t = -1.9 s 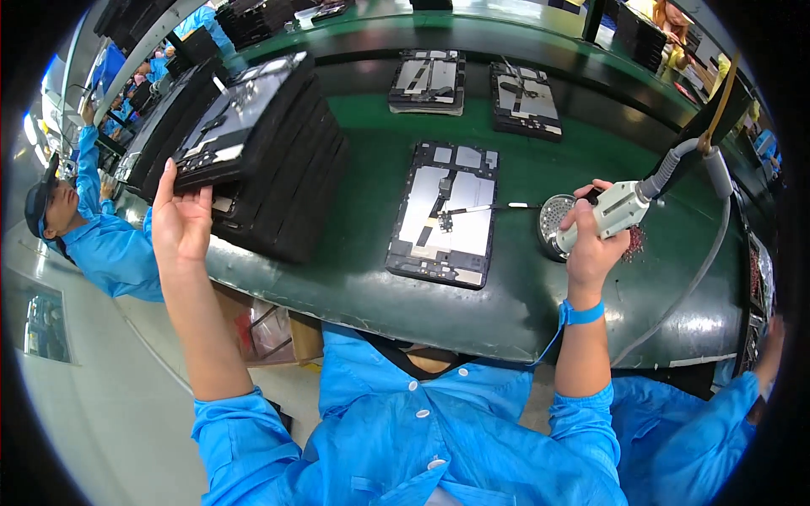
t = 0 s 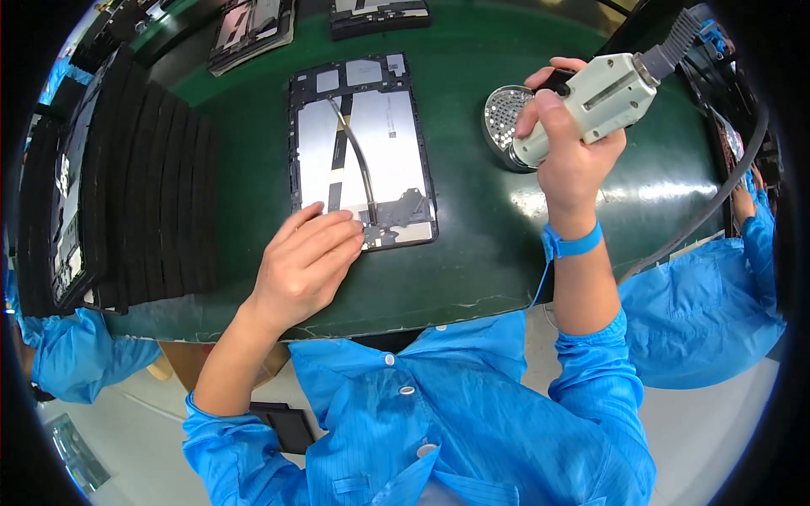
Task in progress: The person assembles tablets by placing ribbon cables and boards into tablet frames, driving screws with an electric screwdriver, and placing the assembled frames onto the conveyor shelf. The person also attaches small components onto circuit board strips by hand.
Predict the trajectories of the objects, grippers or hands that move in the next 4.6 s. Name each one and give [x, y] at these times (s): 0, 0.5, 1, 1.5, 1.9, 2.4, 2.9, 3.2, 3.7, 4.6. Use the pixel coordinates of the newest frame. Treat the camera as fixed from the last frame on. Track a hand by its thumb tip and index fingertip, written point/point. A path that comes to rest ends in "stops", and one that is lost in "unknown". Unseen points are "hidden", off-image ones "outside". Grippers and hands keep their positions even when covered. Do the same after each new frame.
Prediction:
white electric screwdriver: [595, 101] [608, 86] [592, 77] [574, 96] [524, 96] [518, 71] [600, 77] [590, 75] [597, 68] [549, 174]
black tablet frame with silver plate: [361, 152] [408, 123] [412, 123] [410, 126] [411, 122] [412, 122] [410, 123] [411, 122] [414, 118] [403, 128]
left hand: [348, 252]/[359, 239] [405, 212]/[409, 196] [415, 211]/[415, 199] [410, 212]/[408, 202] [422, 208]/[421, 198] [415, 201]/[419, 190] [398, 214]/[423, 198] [396, 219]/[423, 200] [408, 212]/[422, 197] [403, 229]/[414, 221]
right hand: [541, 95]/[553, 63] [561, 72]/[574, 47] [546, 66]/[557, 44] [504, 88]/[517, 33] [437, 115]/[448, 51] [447, 90]/[447, 42] [556, 67]/[564, 41] [547, 63]/[555, 39] [553, 56]/[562, 34] [440, 195]/[457, 125]

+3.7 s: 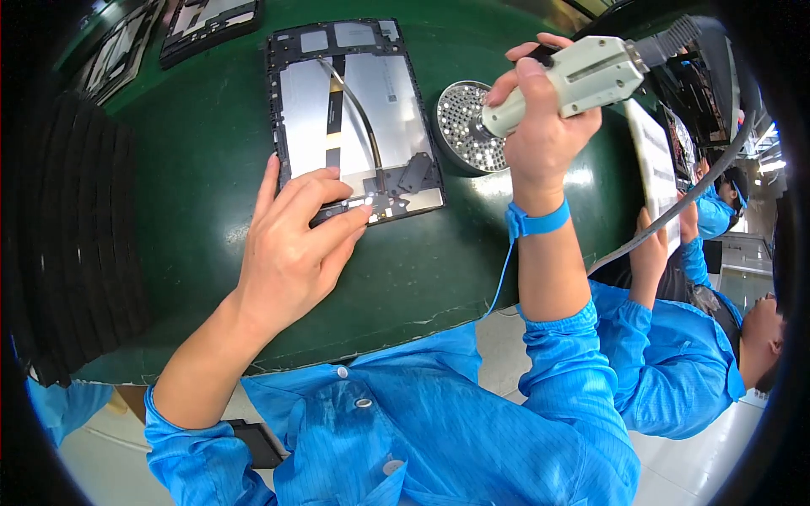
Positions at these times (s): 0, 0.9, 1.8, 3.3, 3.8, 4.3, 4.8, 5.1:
white electric screwdriver: [576, 81] [531, 220] [599, 116] [479, 198] [624, 135] [587, 126] [515, 89] [596, 113]
black tablet frame with silver plate: [353, 124] [344, 146] [359, 151] [336, 132] outside outside stops
black tablet frame with silver plate: [210, 23] [210, 23] [210, 23] [210, 23] [210, 23] [162, 5] [176, 17] outside
left hand: [347, 233]/[363, 217] [344, 255]/[356, 247] [343, 256]/[350, 247] [362, 252]/[358, 227] [285, 11]/outside [139, 47]/[147, 47] [179, 47]/[168, 39] [182, 16]/[188, 15]
right hand: [528, 63]/[540, 38] [397, 241]/[428, 163] [553, 90]/[570, 67] [353, 228]/[369, 138] [566, 112]/[586, 59] [529, 115]/[556, 72] [489, 107]/[511, 75] [542, 99]/[562, 65]

